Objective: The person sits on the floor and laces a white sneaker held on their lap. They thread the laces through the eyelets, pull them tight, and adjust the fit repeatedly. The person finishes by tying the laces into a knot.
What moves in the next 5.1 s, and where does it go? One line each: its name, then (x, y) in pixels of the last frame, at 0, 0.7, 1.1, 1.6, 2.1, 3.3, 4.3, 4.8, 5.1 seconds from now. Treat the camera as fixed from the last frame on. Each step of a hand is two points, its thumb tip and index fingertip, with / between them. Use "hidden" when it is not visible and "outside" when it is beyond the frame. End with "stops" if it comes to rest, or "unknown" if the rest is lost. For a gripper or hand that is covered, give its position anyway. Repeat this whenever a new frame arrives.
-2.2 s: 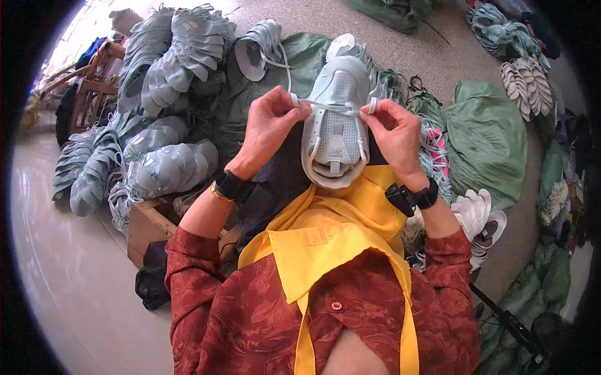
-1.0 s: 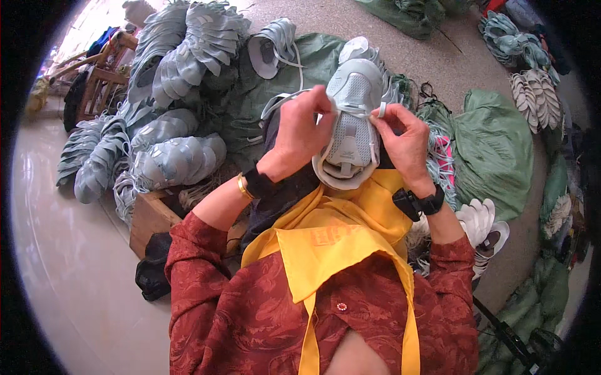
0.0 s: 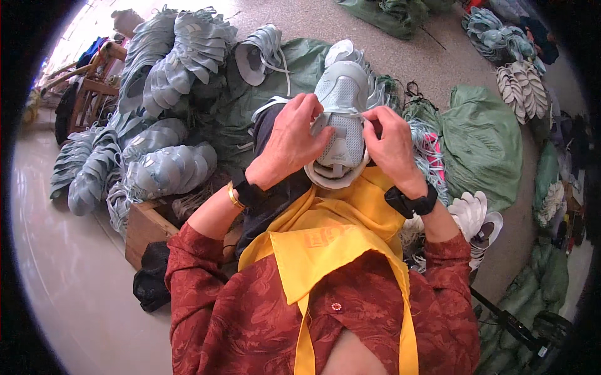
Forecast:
pale flat shoelace: (342, 112) (340, 111) (330, 111) (353, 117) (346, 119) (346, 122) (341, 119) (334, 119) (336, 120)
left hand: (328, 126)/(319, 111) (321, 119)/(319, 114) (319, 118)/(316, 113) (339, 113)/(340, 109) (321, 103)/(316, 115) (325, 122)/(321, 115) (324, 129)/(316, 125) (225, 134)/(216, 134) (278, 133)/(272, 127)
right hand: (367, 122)/(370, 118) (361, 127)/(360, 122) (328, 126)/(332, 118) (388, 122)/(390, 128) (407, 124)/(408, 132) (384, 146)/(384, 149) (362, 116)/(364, 114) (364, 131)/(365, 123) (366, 136)/(368, 135)

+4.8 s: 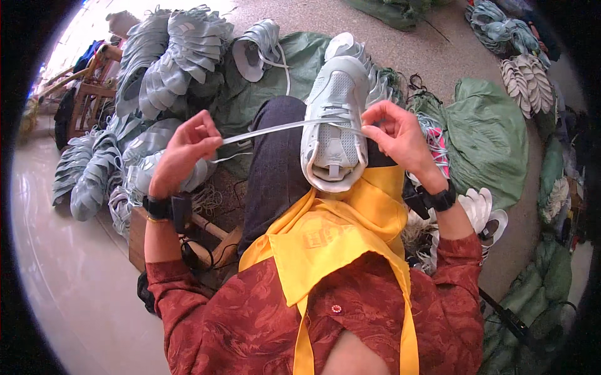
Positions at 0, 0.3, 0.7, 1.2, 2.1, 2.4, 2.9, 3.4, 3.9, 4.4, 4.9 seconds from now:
left hand: (221, 137)/(211, 136) (275, 133)/(268, 127) (293, 123)/(286, 120) (238, 138)/(232, 134) (124, 152)/(122, 156) (120, 156)/(117, 158) (108, 87)/(110, 87) (288, 147)/(282, 151) (304, 128)/(300, 130) (308, 114)/(304, 117) (312, 124)/(307, 123)
right hand: (364, 130)/(366, 121) (367, 134)/(369, 134) (384, 118)/(385, 112) (433, 149)/(433, 146) (483, 165)/(482, 163) (473, 164)/(472, 168) (505, 119)/(501, 115) (375, 116)/(372, 119) (369, 124)/(370, 120) (362, 125)/(367, 122) (363, 126)/(367, 124)

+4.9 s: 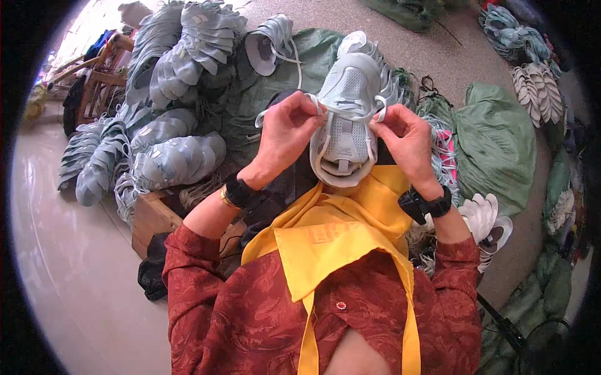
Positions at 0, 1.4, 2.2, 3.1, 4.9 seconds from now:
left hand: (322, 119)/(317, 117) (328, 127)/(319, 120) (324, 124)/(321, 118) (301, 114)/(295, 119) (330, 107)/(323, 102)
right hand: (373, 123)/(377, 121) (378, 129)/(376, 125) (370, 120)/(372, 123) (452, 142)/(453, 151) (374, 146)/(378, 146)

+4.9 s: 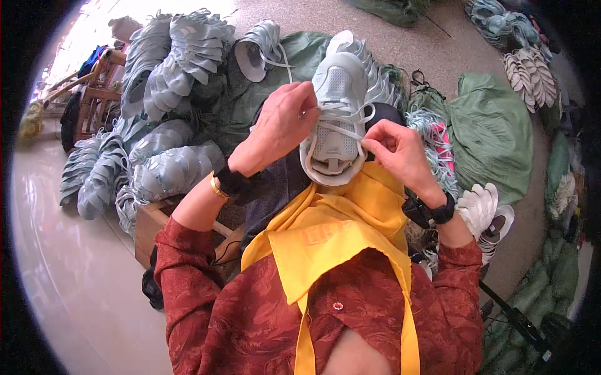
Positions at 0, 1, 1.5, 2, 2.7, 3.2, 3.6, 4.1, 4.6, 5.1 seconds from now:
pale flat shoelace: (341, 116) (337, 118) (336, 121) (331, 121) (331, 114) (353, 119) (330, 116) (324, 118) (334, 112) (335, 111)
left hand: (316, 108)/(309, 104) (319, 132)/(308, 134) (299, 140)/(288, 145) (228, 159)/(216, 162) (254, 50)/(249, 49) (355, 121)/(351, 120) (272, 87)/(263, 92) (267, 105)/(263, 98) (316, 132)/(311, 132) (324, 130)/(317, 126)
right hand: (364, 142)/(368, 142) (365, 114)/(363, 107) (372, 123)/(372, 117) (357, 128)/(358, 120) (359, 148)/(361, 147) (376, 134)/(375, 133) (413, 164)/(409, 159) (360, 151)/(360, 146) (349, 160)/(347, 147) (350, 162)/(345, 157)

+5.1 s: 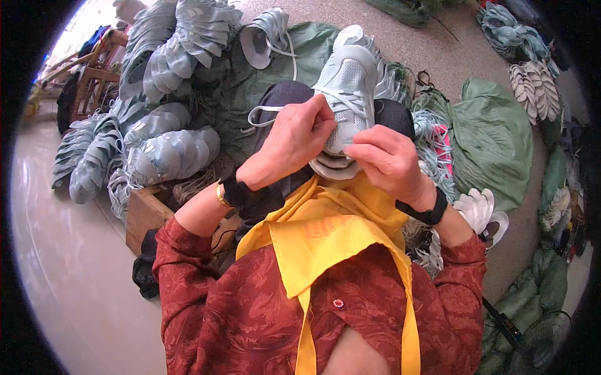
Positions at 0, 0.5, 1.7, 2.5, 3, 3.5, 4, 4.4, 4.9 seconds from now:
left hand: (333, 122)/(326, 118) (340, 118)/(337, 115) (341, 117)/(339, 113) (286, 80)/(284, 74) (332, 107)/(337, 94) (335, 116)/(337, 107) (337, 116)/(339, 109) (325, 107)/(336, 99) (346, 130)/(341, 123)
right hand: (358, 157)/(354, 152) (359, 154)/(357, 150) (368, 117)/(365, 111) (430, 102)/(427, 106) (501, 173)/(502, 170) (429, 137)/(427, 129) (368, 112)/(367, 106) (343, 108)/(338, 112) (365, 136)/(367, 133)

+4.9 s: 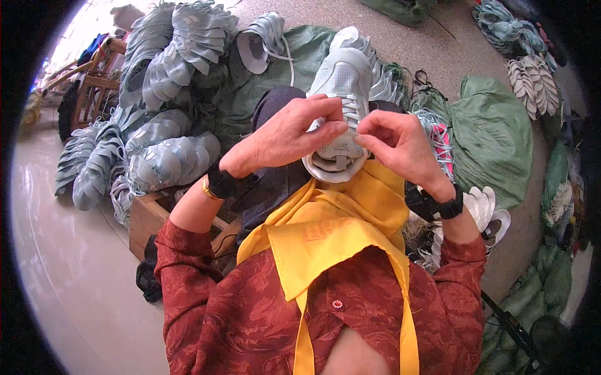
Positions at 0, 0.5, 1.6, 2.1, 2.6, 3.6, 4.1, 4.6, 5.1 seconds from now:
pale flat shoelace: (348, 112) (347, 116) (344, 116) (343, 111) (343, 111) (340, 109) stops
left hand: (339, 134)/(334, 127) (326, 122)/(317, 122) (329, 136)/(325, 127) (329, 128)/(327, 123) (329, 127)/(326, 122) (331, 123)/(326, 117) (327, 121)/(322, 118) (323, 123)/(321, 116) (324, 128)/(325, 120)
right hand: (358, 139)/(361, 136) (434, 124)/(430, 145) (360, 130)/(367, 128) (360, 123)/(365, 121) (357, 120)/(362, 120) (354, 116)/(355, 114) (351, 118)/(351, 114) (343, 122)/(346, 115) (346, 124)/(350, 117)

